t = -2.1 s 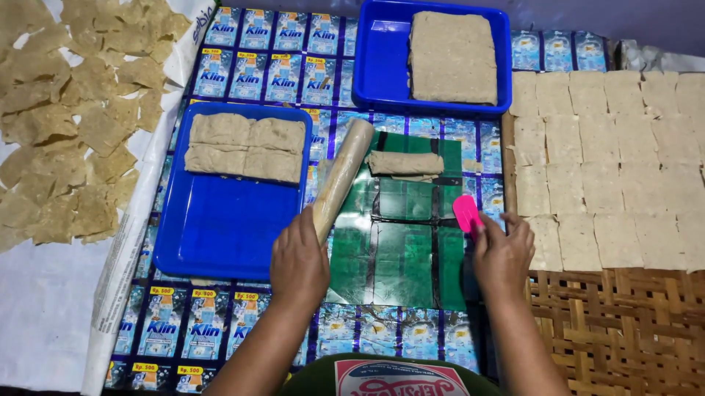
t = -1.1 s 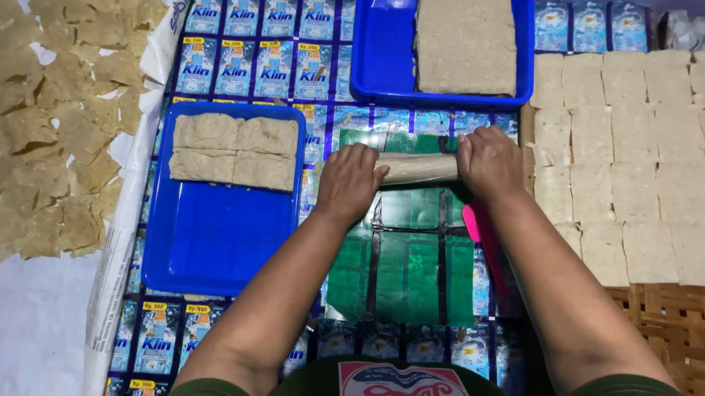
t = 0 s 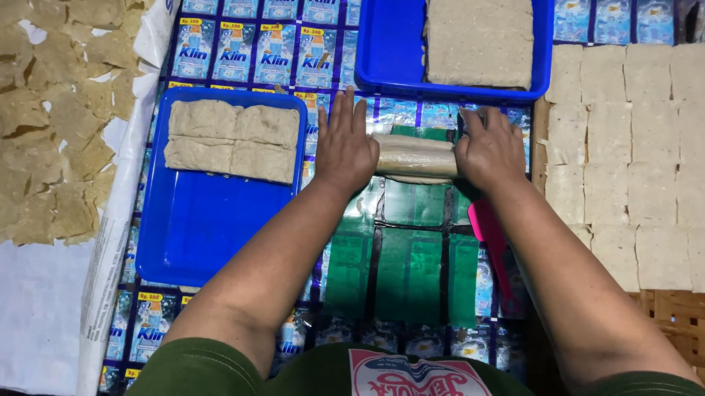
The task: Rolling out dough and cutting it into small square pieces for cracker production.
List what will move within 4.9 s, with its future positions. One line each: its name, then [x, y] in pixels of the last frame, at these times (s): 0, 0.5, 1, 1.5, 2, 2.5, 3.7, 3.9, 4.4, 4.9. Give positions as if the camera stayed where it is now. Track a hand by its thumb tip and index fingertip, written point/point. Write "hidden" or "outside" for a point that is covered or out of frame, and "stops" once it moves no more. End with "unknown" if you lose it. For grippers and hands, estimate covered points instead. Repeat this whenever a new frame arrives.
plastic-wrapped rolling pin: [416, 157] [406, 181] [406, 212] [402, 178] [401, 155] [402, 200] [396, 165] [400, 158] [400, 181] [409, 235]
piece of beige dough: [419, 177] [408, 158] [408, 176] [401, 158] [401, 186] [405, 168] [400, 194] [402, 197] [401, 156] [415, 170]
left hand: [367, 137]/[361, 102] [365, 177]/[361, 150] [361, 224]/[356, 191] [363, 153]/[352, 128] [351, 126]/[342, 82] [362, 203]/[358, 174] [361, 136]/[351, 103] [362, 117]/[347, 80] [369, 174]/[360, 141] [375, 257]/[365, 220]
right hand: [466, 138]/[464, 111] [449, 171]/[466, 140] [444, 219]/[468, 184] [438, 153]/[447, 118] [433, 115]/[450, 74] [439, 196]/[453, 162] [422, 127]/[435, 92] [428, 105]/[441, 71] [430, 161]/[438, 129] [436, 259]/[459, 223]

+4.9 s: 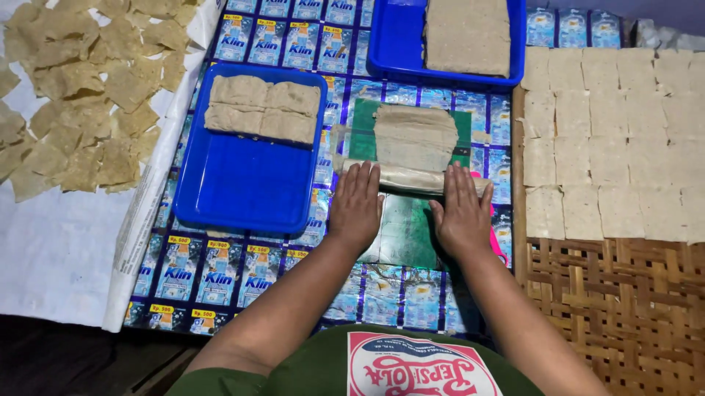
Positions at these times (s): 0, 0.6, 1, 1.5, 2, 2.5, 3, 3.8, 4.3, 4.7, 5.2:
plastic-wrapped rolling pin: [411, 179] [360, 166] [349, 172] [349, 173] [351, 169] [351, 166] [351, 164] stops
pink plastic spatula: [490, 225] [482, 209] [479, 205] [474, 202] [453, 204] [452, 195] [453, 174] [408, 196] [403, 193] [406, 169] [473, 163]
left hand: [383, 196]/[377, 164] [361, 218]/[335, 184] [352, 219]/[335, 192] [354, 219]/[337, 191] [355, 217]/[339, 189] [354, 214]/[338, 187] stops
right hand: [432, 203]/[452, 169] [484, 236]/[495, 233] [472, 231]/[493, 210] [462, 218]/[493, 203] [447, 223]/[455, 224] [446, 211]/[452, 212] [446, 185]/[454, 187] [397, 211]/[407, 208] [389, 205]/[400, 205] [391, 175]/[401, 175] [472, 165]/[471, 163]

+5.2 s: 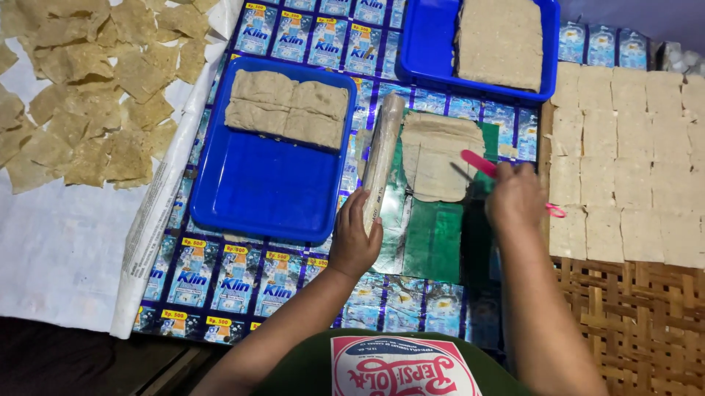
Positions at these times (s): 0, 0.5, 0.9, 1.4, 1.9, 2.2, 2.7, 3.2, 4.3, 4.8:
pink plastic spatula: [492, 172] [508, 165] [490, 163] [454, 155] [477, 176] [496, 197] [462, 191] [438, 196] [458, 207] [492, 201]
right hand: [502, 177]/[500, 174] [519, 171]/[520, 171] [498, 167]/[501, 168] [460, 160]/[462, 159] [485, 182]/[489, 182] [505, 204]/[507, 204] [466, 197]/[471, 195] [440, 204]/[444, 201] [466, 225]/[467, 219] [488, 202]/[497, 204]

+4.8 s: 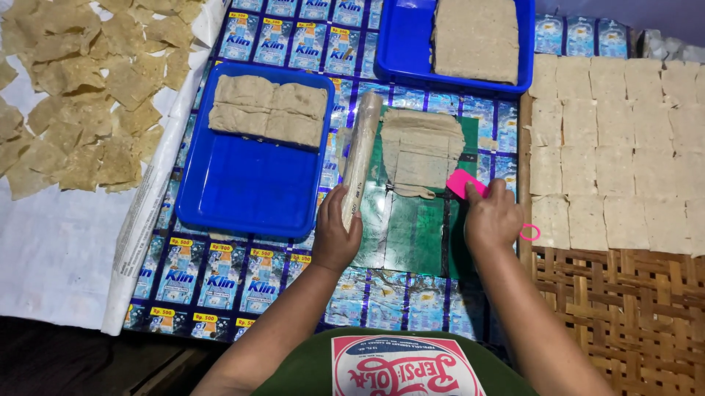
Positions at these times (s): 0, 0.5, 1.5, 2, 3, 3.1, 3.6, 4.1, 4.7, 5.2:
pink plastic spatula: [476, 192] [489, 174] [455, 166] [460, 181] [487, 200] stops
small dough square: [421, 169] [421, 169] [409, 161] [404, 157] [512, 290] [527, 283] [559, 267] [561, 276] [564, 273] [566, 272]
left hand: [357, 213]/[344, 187] [356, 214]/[359, 193] [429, 164]/[427, 157] [412, 146]/[402, 144] [482, 258]/[470, 271] [479, 261]/[472, 265] [480, 264]/[478, 260] [478, 265]/[477, 261] [478, 264]/[477, 261] [470, 272]/[472, 265]
right hand: [469, 193]/[479, 195] [490, 187]/[491, 178] [470, 172]/[473, 172] [459, 190]/[462, 170] [553, 291]/[529, 277] [566, 285]/[544, 270] [575, 283]/[583, 268] [576, 295]/[586, 282] [571, 289]/[590, 274] [543, 270]/[547, 260]

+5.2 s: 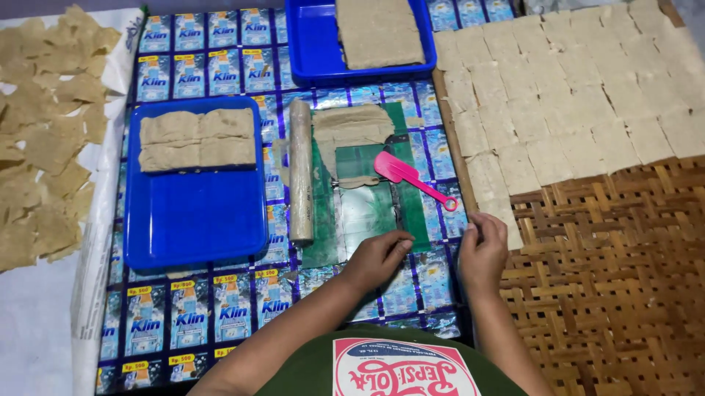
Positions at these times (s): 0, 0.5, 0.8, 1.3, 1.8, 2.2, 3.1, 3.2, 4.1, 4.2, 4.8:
plastic-wrapped rolling pin: [301, 172] [289, 164] [288, 168] [288, 169] [285, 168] [286, 168] [296, 178] [306, 182] [358, 147] [355, 147] [355, 154]
pink plastic spatula: [411, 179] [410, 167] [388, 165] [368, 144] [407, 111] [359, 110] [365, 204] [372, 212] stops
piece of beige dough: [351, 129] [351, 129] [351, 129] [349, 128] [349, 128] [348, 126] [347, 121] [347, 121] hidden hidden [354, 154]
left hand: [407, 244]/[410, 237] [312, 217]/[306, 197] [310, 222]/[307, 204] [309, 221]/[305, 203] [307, 220]/[305, 200] [307, 217]/[303, 194] [295, 206]/[274, 168] [293, 208]/[284, 167] [317, 122]/[312, 128] [314, 121]/[311, 128] [308, 129]/[301, 102]
right hand: [471, 224]/[472, 214] [434, 181]/[421, 164] [415, 161]/[399, 159] [383, 151]/[378, 148] [419, 112]/[421, 109] [374, 106]/[366, 104] [380, 205]/[368, 192] [388, 173]/[384, 163] [378, 111]/[389, 122] [377, 111]/[388, 123] [379, 123]/[376, 97]

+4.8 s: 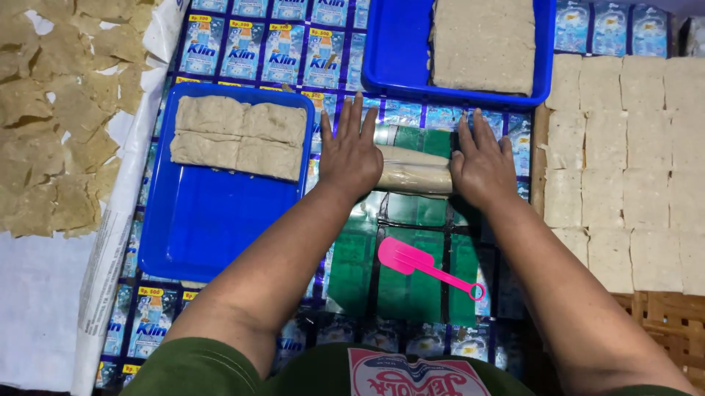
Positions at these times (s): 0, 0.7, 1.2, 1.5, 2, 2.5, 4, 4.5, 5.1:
plastic-wrapped rolling pin: [416, 174] [415, 188] [413, 171] [411, 193] [407, 224] [409, 179] [410, 180] [415, 167] [409, 223]
piece of beige dough: [419, 191] [416, 166] [411, 194] [410, 167] [414, 193] [406, 204] [407, 209] [412, 198] [410, 189]
left hand: [371, 145]/[370, 109] [378, 167]/[371, 132] [370, 140]/[365, 94] [374, 179]/[365, 148] [371, 227]/[366, 193] [376, 148]/[368, 114] [383, 154]/[372, 119] [379, 143]/[370, 99] [371, 239]/[369, 203]
right hand: [459, 154]/[464, 118] [453, 173]/[464, 142] [445, 140]/[462, 101] [448, 182]/[463, 150] [446, 229]/[469, 194] [442, 149]/[458, 115] [442, 159]/[467, 126] [442, 141]/[462, 104] [433, 243]/[459, 204]

